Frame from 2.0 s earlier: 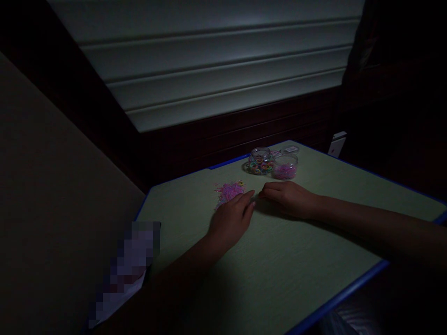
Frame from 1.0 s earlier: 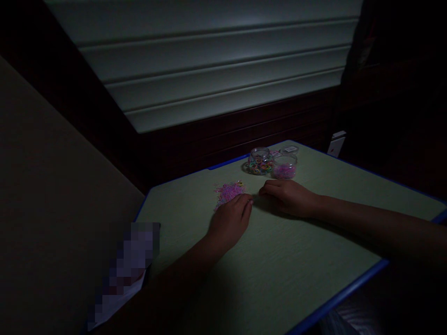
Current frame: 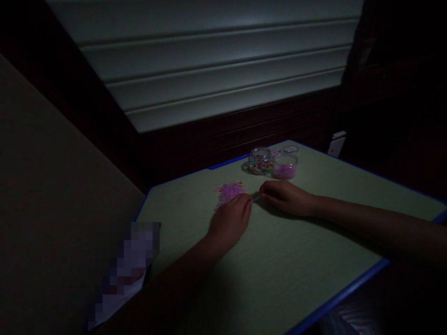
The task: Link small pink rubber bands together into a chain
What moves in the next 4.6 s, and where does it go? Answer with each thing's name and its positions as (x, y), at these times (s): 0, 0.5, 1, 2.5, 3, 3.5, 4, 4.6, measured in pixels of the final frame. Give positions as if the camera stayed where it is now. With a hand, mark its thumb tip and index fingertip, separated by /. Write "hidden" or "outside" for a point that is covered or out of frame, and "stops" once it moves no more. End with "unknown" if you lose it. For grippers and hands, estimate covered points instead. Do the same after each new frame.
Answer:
small pink rubber bands: (256, 198) (255, 198) (256, 199) (258, 200) (258, 200) (258, 201) (261, 197) (283, 160)
left hand: (251, 204)/(254, 202) (250, 204)/(252, 202) (253, 205)/(256, 204) (261, 212)/(257, 202) (256, 207)/(257, 204) stops
right hand: (265, 197)/(261, 198) (265, 199)/(260, 197) (263, 205)/(257, 197) (266, 203)/(261, 201) (266, 205)/(262, 203) (267, 205)/(262, 204) (271, 202)/(271, 203) (290, 161)/(286, 160)

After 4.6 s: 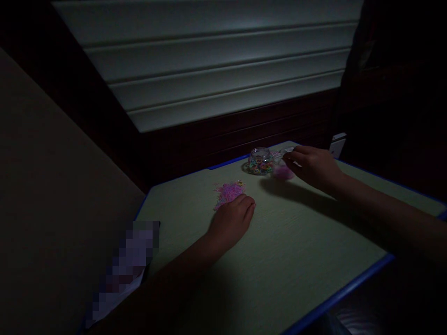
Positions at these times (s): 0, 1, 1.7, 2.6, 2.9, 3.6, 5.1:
left hand: (253, 206)/(255, 208) (255, 207)/(255, 208) (255, 207)/(255, 209) (255, 208)/(256, 208) (254, 207)/(255, 210) (254, 207)/(255, 209) (247, 197)/(247, 193)
right hand: (289, 161)/(286, 160) (270, 184)/(267, 184) (249, 186)/(245, 186) (248, 193)/(245, 191) (249, 192)/(246, 192) (252, 185)/(250, 188) (253, 189)/(250, 193)

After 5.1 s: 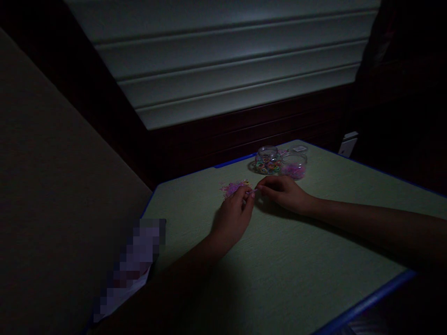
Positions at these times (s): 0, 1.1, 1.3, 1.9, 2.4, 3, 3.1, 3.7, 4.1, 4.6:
small pink rubber bands: (255, 190) (254, 191) (254, 191) (254, 193) (254, 193) (253, 192) (253, 192) (257, 193) (258, 193) (286, 154)
left hand: (254, 196)/(254, 193) (252, 196)/(254, 194) (251, 197)/(254, 194) (252, 197)/(254, 194) (256, 201)/(255, 192) (251, 197)/(253, 197) (251, 197)/(253, 196) (255, 200)/(256, 202) stops
right hand: (261, 188)/(257, 192) (262, 182)/(262, 194) (260, 185)/(263, 197) (260, 192)/(258, 196) (259, 190)/(258, 195) (260, 190)/(256, 193) (260, 191)/(256, 193) (263, 191)/(259, 193) (267, 194)/(263, 193) (294, 156)/(294, 156)

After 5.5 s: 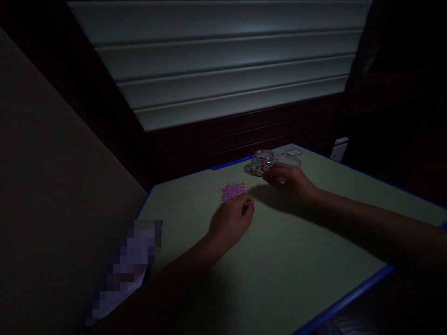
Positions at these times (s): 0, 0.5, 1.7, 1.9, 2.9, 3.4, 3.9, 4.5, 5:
left hand: (252, 204)/(254, 206) (252, 204)/(253, 207) (253, 205)/(254, 206) (253, 204)/(254, 206) (248, 197)/(249, 196) (247, 197)/(248, 187) (247, 197)/(249, 193) (246, 197)/(248, 197) (245, 197)/(247, 197)
right hand: (269, 179)/(264, 179) (259, 190)/(256, 190) (252, 194)/(248, 191) (252, 194)/(248, 192) (257, 186)/(255, 189) (255, 189)/(252, 192) (254, 190)/(252, 194) (255, 189)/(251, 189) (254, 192)/(251, 193)

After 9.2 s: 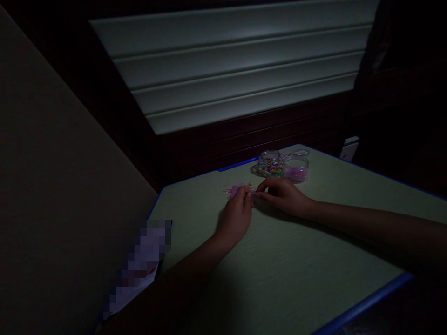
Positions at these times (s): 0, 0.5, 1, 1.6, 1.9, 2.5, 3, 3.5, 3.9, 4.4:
right hand: (259, 196)/(257, 195) (260, 192)/(258, 195) (261, 190)/(258, 191) (261, 194)/(257, 193) (261, 194)/(256, 189) (260, 192)/(255, 186) (262, 189)/(259, 191) (270, 194)/(263, 193) (269, 195)/(265, 195) (270, 195)/(267, 196)

